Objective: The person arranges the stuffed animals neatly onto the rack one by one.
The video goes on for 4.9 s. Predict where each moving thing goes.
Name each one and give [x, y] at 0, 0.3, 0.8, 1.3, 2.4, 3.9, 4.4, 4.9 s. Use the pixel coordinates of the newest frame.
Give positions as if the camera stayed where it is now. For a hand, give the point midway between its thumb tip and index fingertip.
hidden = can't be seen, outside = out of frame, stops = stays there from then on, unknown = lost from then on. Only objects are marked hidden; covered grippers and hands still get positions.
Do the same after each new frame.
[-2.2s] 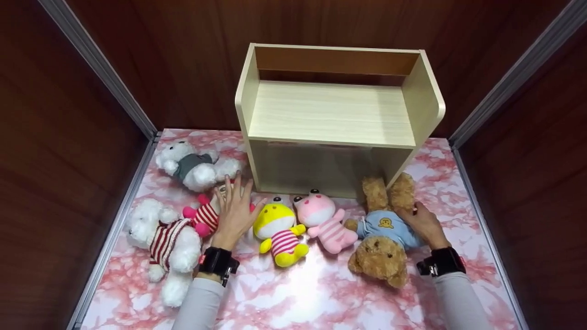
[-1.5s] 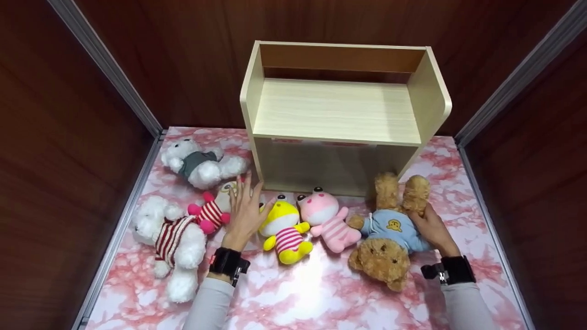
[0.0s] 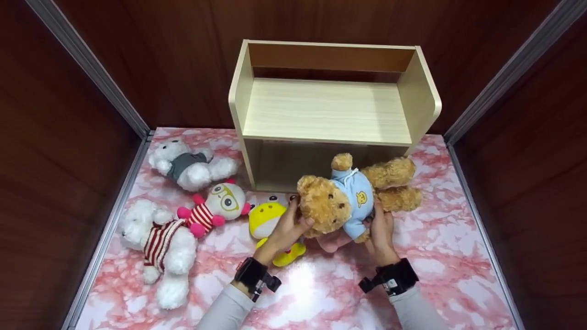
brown teddy bear in blue shirt: [354, 194] [351, 193] [343, 192] [328, 191] [340, 196] [349, 158] stops
left hand: [311, 201] [316, 200] [308, 189] [295, 178] [308, 166] [336, 225] stops
right hand: [374, 198] [368, 195] [359, 199] [347, 219] [350, 190] [360, 143] [359, 152] [359, 160]

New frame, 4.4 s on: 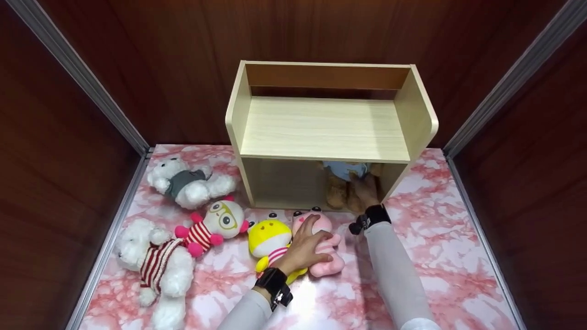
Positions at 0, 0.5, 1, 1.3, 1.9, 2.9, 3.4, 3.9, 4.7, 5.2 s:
left hand: [336, 243] [336, 242] [336, 242] [329, 235] [294, 216] [200, 181] [174, 181] [195, 190] [195, 191] [204, 196]
right hand: [357, 168] [358, 175] [370, 191] [370, 202] stops

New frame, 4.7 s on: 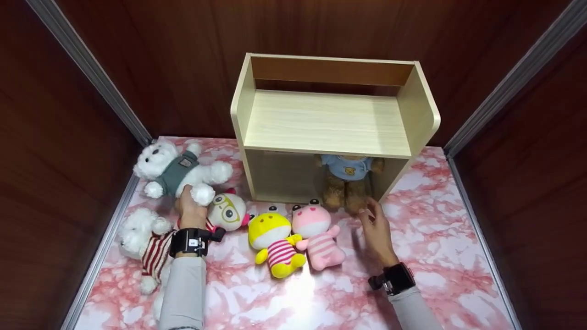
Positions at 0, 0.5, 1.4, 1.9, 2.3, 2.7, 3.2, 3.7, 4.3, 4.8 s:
white teddy bear in green shirt: [180, 173] [189, 171] [238, 199] [272, 205] [284, 203] [291, 197] [293, 193] [286, 175] [294, 166] [306, 168]
left hand: [197, 182] [207, 187] [234, 194] [264, 204] [281, 209] [289, 210] [293, 196] [284, 178] [289, 161] [299, 164]
right hand: [369, 200] [367, 198] [352, 195] [317, 204] [303, 209] [309, 198] [313, 192] [330, 179] [337, 189] [339, 188]

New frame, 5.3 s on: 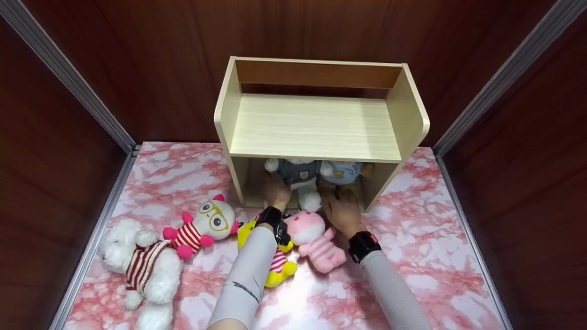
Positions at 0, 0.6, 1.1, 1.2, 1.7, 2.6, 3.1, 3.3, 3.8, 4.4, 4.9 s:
white teddy bear in red-striped sweater: [146, 265] [146, 265] [146, 265] [146, 265] [146, 265] [146, 265] [143, 261] [144, 259] [152, 240] [158, 216] [205, 212]
left hand: [288, 175] [297, 180] [291, 180] [291, 180] [285, 186] [169, 205] [140, 230] [144, 230] [143, 225] [142, 209] [193, 206]
right hand: [329, 192] [335, 191] [335, 189] [337, 189] [340, 192] [348, 196] [348, 196] [347, 197] [347, 199] [346, 200] [331, 202]

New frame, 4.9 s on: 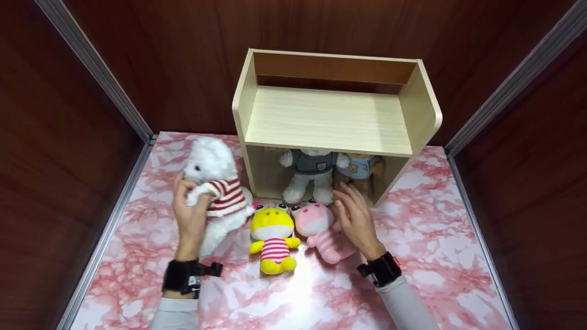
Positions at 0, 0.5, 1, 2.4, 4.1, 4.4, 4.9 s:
white teddy bear in red-striped sweater: [220, 196] [262, 202] [289, 202] [288, 211] [284, 176] [286, 168] [284, 167]
left hand: [209, 190] [271, 208] [313, 221] [290, 211] [284, 175] [283, 166] [281, 165]
right hand: [341, 193] [323, 188] [321, 186] [318, 170] [313, 191] stops

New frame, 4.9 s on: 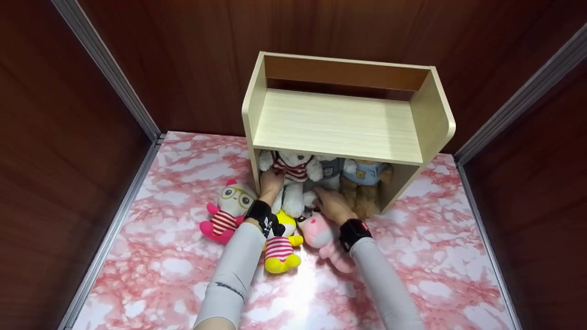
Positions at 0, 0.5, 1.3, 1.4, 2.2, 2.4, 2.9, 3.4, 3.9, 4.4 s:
left hand: [287, 169] [286, 172] [287, 180] [287, 178] [286, 172] [285, 170] [289, 175] [297, 186] [301, 179] [301, 175]
right hand: [317, 192] [319, 190] [332, 167] [332, 165] [344, 167] [343, 168] [332, 175] [318, 192] [316, 201] [318, 200]

